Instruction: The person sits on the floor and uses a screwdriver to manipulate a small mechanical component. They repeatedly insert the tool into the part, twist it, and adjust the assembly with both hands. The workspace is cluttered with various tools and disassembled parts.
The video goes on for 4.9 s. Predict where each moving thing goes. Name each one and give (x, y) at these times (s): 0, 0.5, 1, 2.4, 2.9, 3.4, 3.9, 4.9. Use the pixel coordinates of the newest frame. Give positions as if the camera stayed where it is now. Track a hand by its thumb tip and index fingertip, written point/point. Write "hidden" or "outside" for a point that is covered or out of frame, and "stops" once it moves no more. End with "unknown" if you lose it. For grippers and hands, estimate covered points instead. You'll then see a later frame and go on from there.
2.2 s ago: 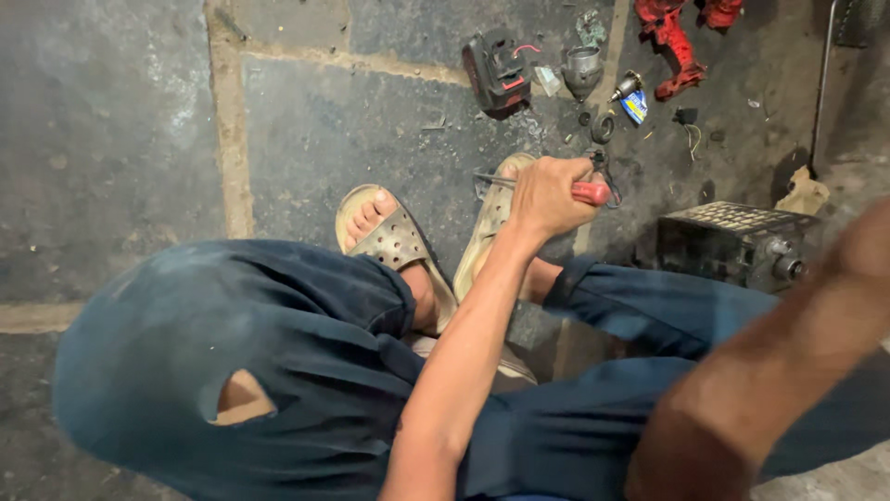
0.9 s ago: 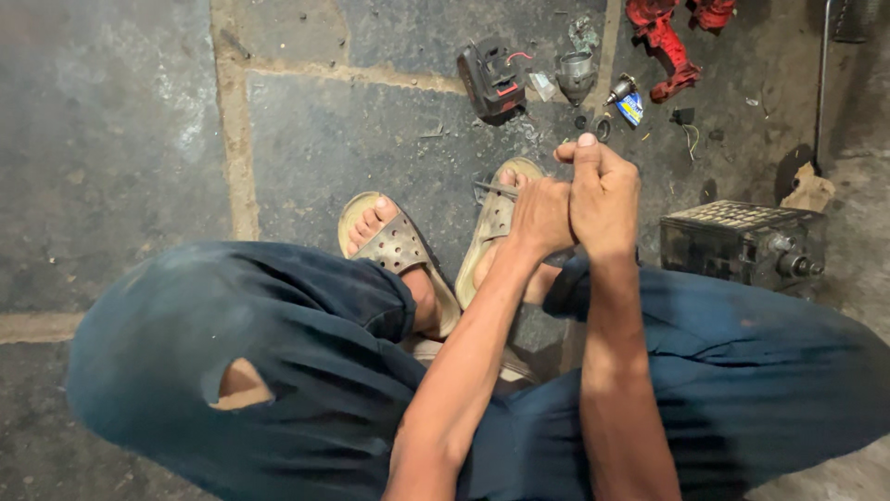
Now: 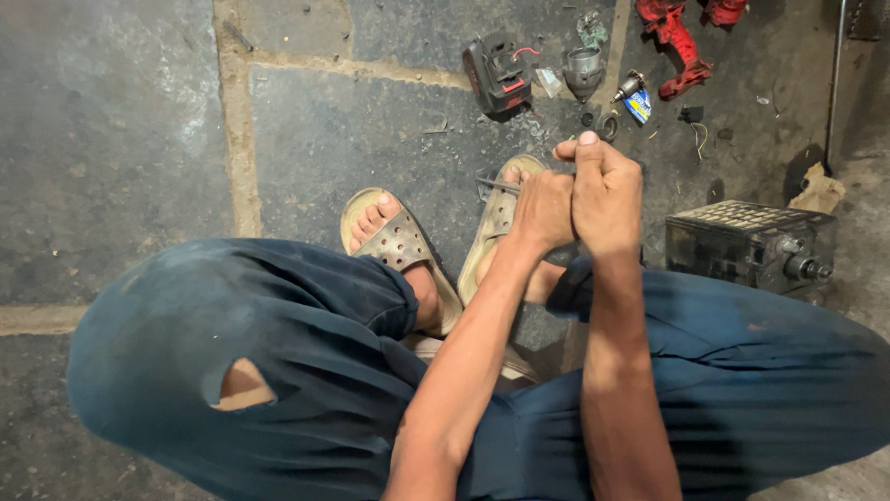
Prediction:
red-handled screwdriver: (517, 189) (518, 188) (517, 190) (516, 190) (538, 192) (519, 191) stops
right hand: (587, 134)/(565, 149) (585, 135)/(564, 151) (584, 136)/(563, 151) (581, 137)/(561, 153) (672, 122)/(652, 124) (584, 140)/(569, 155) (572, 142)/(560, 157) (568, 145)/(557, 162)

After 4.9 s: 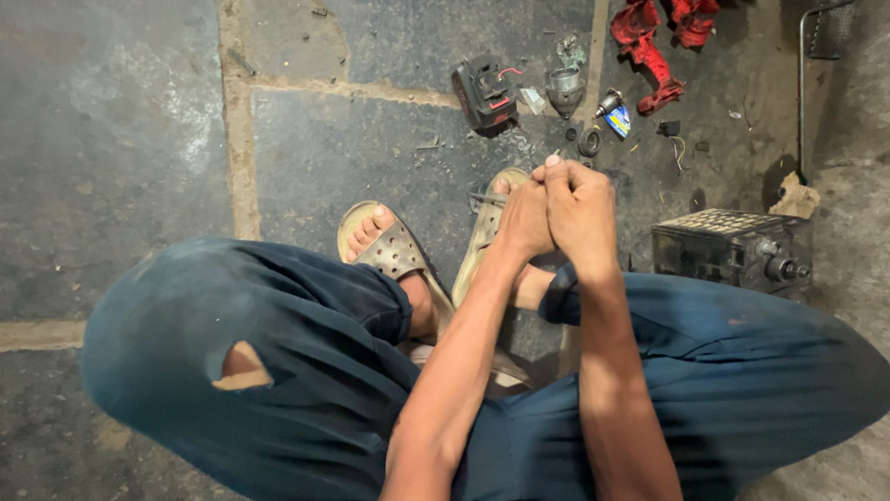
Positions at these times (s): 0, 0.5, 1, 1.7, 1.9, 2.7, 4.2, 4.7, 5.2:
left hand: (568, 211)/(561, 205) (573, 214)/(559, 207) (579, 216)/(568, 201) (583, 216)/(574, 190) (590, 220)/(581, 200) (591, 222)/(584, 199) (588, 225)/(573, 221) (586, 225)/(570, 224) (580, 226)/(566, 222)
right hand: (553, 157)/(543, 173) (596, 164)/(578, 167) (547, 154)/(537, 172) (535, 183)/(534, 191) (538, 182)/(535, 194) (539, 182)/(535, 185) (572, 159)/(558, 180) (564, 165)/(554, 185) (559, 166)/(549, 187)

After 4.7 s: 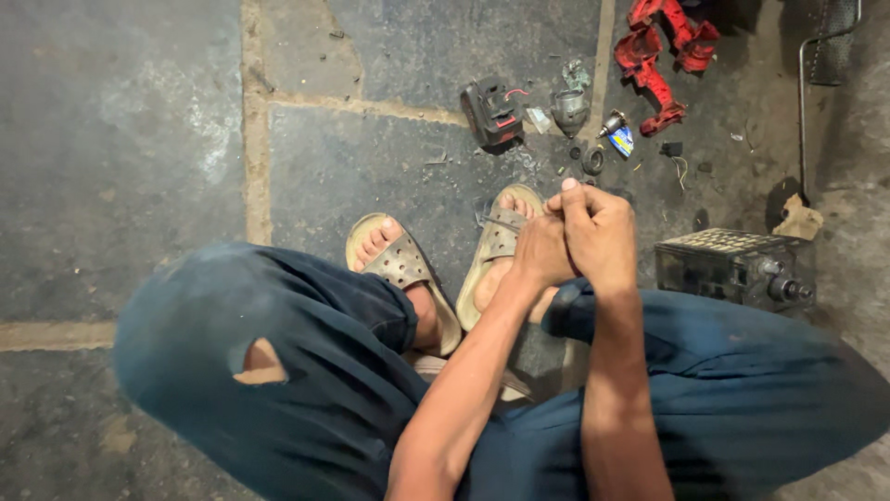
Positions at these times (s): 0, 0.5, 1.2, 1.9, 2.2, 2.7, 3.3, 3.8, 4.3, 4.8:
red-handled screwdriver: (517, 231) (515, 232) (510, 230) (506, 229) (509, 228) (496, 233) (479, 179) (430, 195) (430, 208) (461, 141)
small bent metal pin: hidden hidden hidden hidden (147, 117) (147, 117) (147, 117) (147, 117) (128, 145) (388, 97)
left hand: (590, 242)/(574, 241) (584, 243)/(570, 239) (580, 243)/(571, 234) (574, 241)/(558, 236) (578, 237)/(565, 238) (559, 237)/(552, 228) (537, 236)/(521, 195) (203, 133)/(198, 135) (129, 144)/(111, 154) (349, 132)/(360, 140)
right hand: (568, 183)/(558, 202) (563, 184)/(554, 203) (564, 182)/(550, 203) (616, 151)/(596, 157) (579, 172)/(562, 189) (532, 190)/(525, 195) (513, 204)/(520, 194) (432, 250)/(443, 248) (433, 262)/(445, 269) (453, 200)/(451, 200)

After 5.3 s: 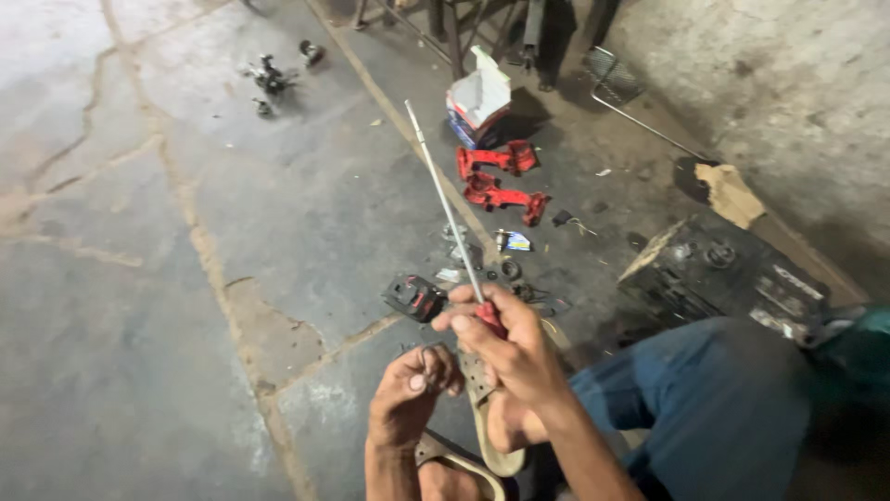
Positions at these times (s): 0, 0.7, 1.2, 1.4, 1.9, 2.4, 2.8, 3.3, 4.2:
red-handled screwdriver: (453, 223) (488, 215) (479, 220) (471, 225) (473, 224) (524, 209) (481, 274) (451, 291) (444, 331)
small bent metal pin: (413, 356) (468, 320) (466, 330) (463, 332) (471, 318) hidden hidden hidden hidden
round black mechanical part: hidden hidden hidden hidden hidden (461, 363) (463, 383) (429, 381) (453, 380)
left hand: (418, 380)/(430, 380) (476, 335)/(478, 328) (478, 323)/(463, 318) (472, 323)/(457, 320) (469, 337)/(438, 296) (416, 341)/(410, 343) (470, 390)/(457, 379) (437, 394)/(420, 376) (460, 382)/(449, 377)
right hand: (462, 321)/(457, 298) (483, 318)/(483, 283) (480, 311)/(478, 281) (481, 312)/(476, 282) (492, 300)/(497, 276) (532, 284)/(535, 271) (512, 329)/(518, 312) (490, 338)/(494, 320) (490, 360)/(493, 338)

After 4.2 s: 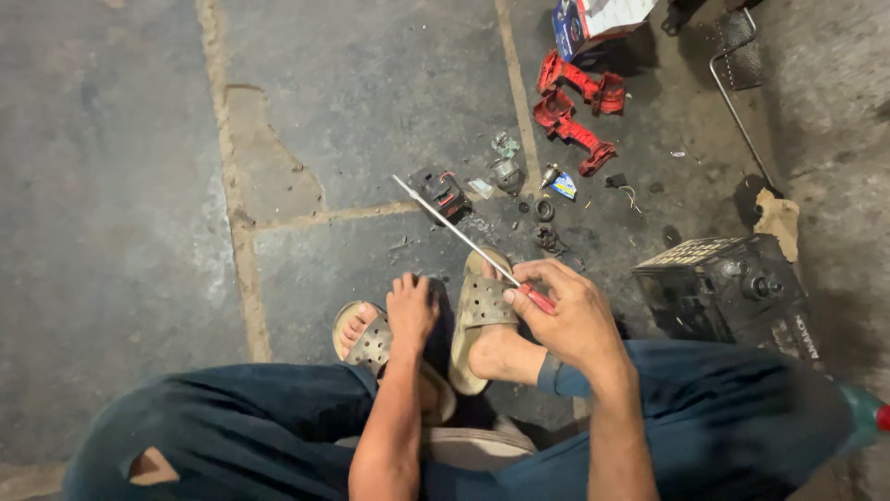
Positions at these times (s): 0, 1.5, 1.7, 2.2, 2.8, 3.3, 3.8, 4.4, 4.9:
red-handled screwdriver: (473, 246) (501, 280) (503, 279) (496, 289) (490, 308) (527, 302) (523, 316) (521, 317) (532, 321)
round black mechanical part: (431, 289) (436, 274) (434, 280) (431, 277) (441, 287) (452, 279) (451, 287) (444, 284) (443, 273)
left hand: (434, 294)/(426, 285) (440, 283)/(431, 266) (441, 281)/(430, 279) (433, 280)/(427, 274) (447, 298)/(438, 283) (450, 290)/(448, 272) (445, 298)/(448, 281) (436, 298)/(435, 279) (441, 279)/(440, 273)
right hand: (511, 295)/(520, 274) (533, 327)/(541, 306) (534, 328)/(542, 306) (530, 328)/(532, 306) (511, 314)/(515, 302) (551, 312)/(550, 305) (545, 322)/(545, 312) (544, 327)/(545, 317) (555, 328)/(556, 320)

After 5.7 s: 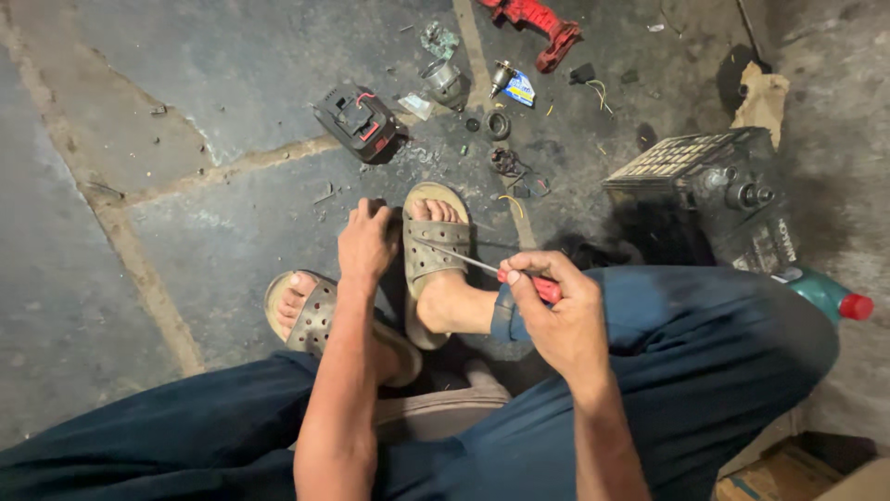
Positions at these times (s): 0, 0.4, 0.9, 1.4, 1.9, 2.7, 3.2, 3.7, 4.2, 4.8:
red-handled screwdriver: (488, 267) (483, 261) (476, 265) (463, 257) (448, 257) (438, 262) (455, 259) (449, 255) (439, 253) (437, 253)
round black mechanical part: (381, 212) (394, 225) (382, 216) hidden hidden hidden hidden hidden hidden hidden
left hand: (395, 228)/(391, 214) (398, 233)/(395, 221) (386, 220)/(381, 200) (527, 292)/(518, 273) (514, 283)/(501, 277) (493, 275)/(486, 273) (502, 259)/(485, 271) (502, 260)/(486, 271) (497, 264)/(497, 255) (491, 264)/(491, 258)
right hand: (513, 275)/(514, 264) (511, 272)/(512, 263) (503, 274)/(503, 264) (508, 284)/(511, 261) (490, 288)/(485, 263) (471, 302)/(458, 274) (488, 290)/(476, 266) (507, 237)/(486, 238) (483, 236)/(465, 241) (476, 238)/(459, 244)

